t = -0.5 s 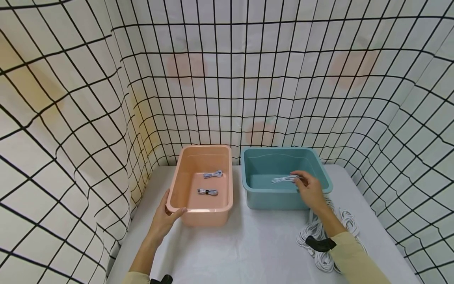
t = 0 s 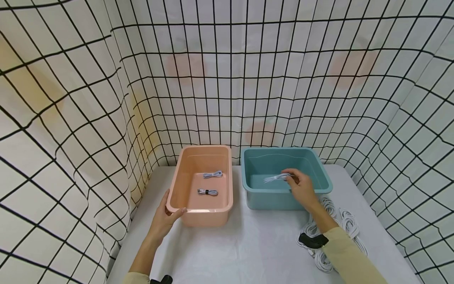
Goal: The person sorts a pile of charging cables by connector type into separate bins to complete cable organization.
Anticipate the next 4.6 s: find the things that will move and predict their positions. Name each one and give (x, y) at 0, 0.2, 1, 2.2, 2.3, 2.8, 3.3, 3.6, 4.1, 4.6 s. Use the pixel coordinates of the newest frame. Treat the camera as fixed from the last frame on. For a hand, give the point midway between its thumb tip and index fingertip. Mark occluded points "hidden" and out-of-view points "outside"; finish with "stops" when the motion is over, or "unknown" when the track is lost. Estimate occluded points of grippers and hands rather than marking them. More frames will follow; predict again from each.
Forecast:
small pale blue-white cable bundle: (277, 177) (274, 176) (257, 170) (235, 171) (233, 171) (223, 170) (210, 165) (215, 188) stops
right hand: (287, 173) (283, 173) (266, 167) (244, 169) (243, 168) (233, 166) (219, 162) (219, 159) (221, 162) (225, 161)

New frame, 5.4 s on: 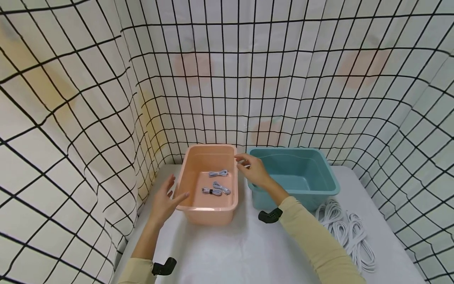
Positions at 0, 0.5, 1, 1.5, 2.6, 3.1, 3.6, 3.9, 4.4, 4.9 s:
left hand: (185, 183) (195, 179) (202, 176) (210, 176) (232, 174) (246, 173) (261, 175) (266, 177) (264, 181) (262, 181)
right hand: (238, 160) (246, 159) (253, 160) (260, 162) (277, 163) (290, 165) (302, 167) (310, 169) (318, 175) (321, 178)

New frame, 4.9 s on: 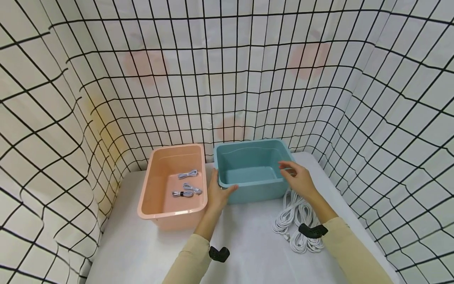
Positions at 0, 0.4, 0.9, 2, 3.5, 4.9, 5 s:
large white coiled cable: (285, 213) (285, 213) (285, 213) (285, 213) (288, 210) (282, 198) (281, 196)
right hand: (283, 166) (288, 170) (291, 177) (292, 206) (290, 208) (285, 199) (285, 197)

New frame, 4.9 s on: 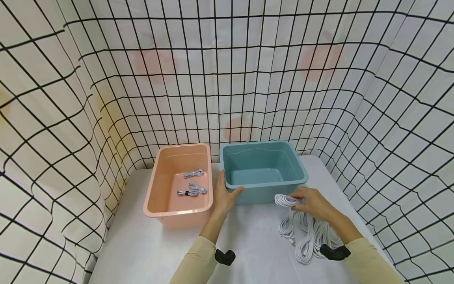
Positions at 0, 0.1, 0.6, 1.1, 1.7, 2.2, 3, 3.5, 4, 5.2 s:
large white coiled cable: (289, 201) (288, 199) (288, 189) (282, 170) (269, 157) (255, 152) (249, 173) stops
right hand: (292, 202) (292, 200) (293, 191) (287, 173) (274, 158) (259, 153) (256, 146) (260, 149) (265, 151) (293, 168)

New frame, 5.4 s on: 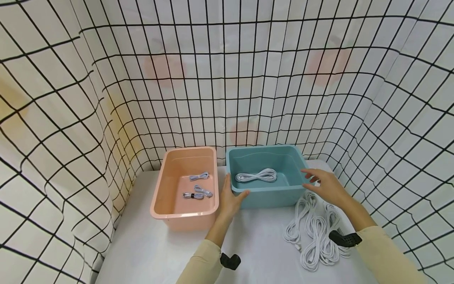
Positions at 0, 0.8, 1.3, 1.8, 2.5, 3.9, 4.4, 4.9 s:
large white coiled cable: (314, 243) (314, 243) (314, 243) (314, 243) (313, 243) (316, 232) (313, 223) (309, 212)
right hand: (305, 177) (313, 192) (318, 206) (316, 221) (315, 221) (323, 207) (321, 200) (325, 188)

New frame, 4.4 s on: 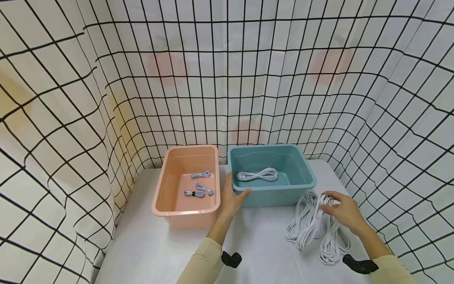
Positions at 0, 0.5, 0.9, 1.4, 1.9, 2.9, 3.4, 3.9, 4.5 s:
large white coiled cable: (314, 222) (311, 211) (310, 198) (305, 182) (296, 166) (269, 156) (258, 178) stops
right hand: (323, 199) (326, 188) (326, 176) (322, 162) (315, 150) (288, 144) (275, 148) (276, 152) (283, 156)

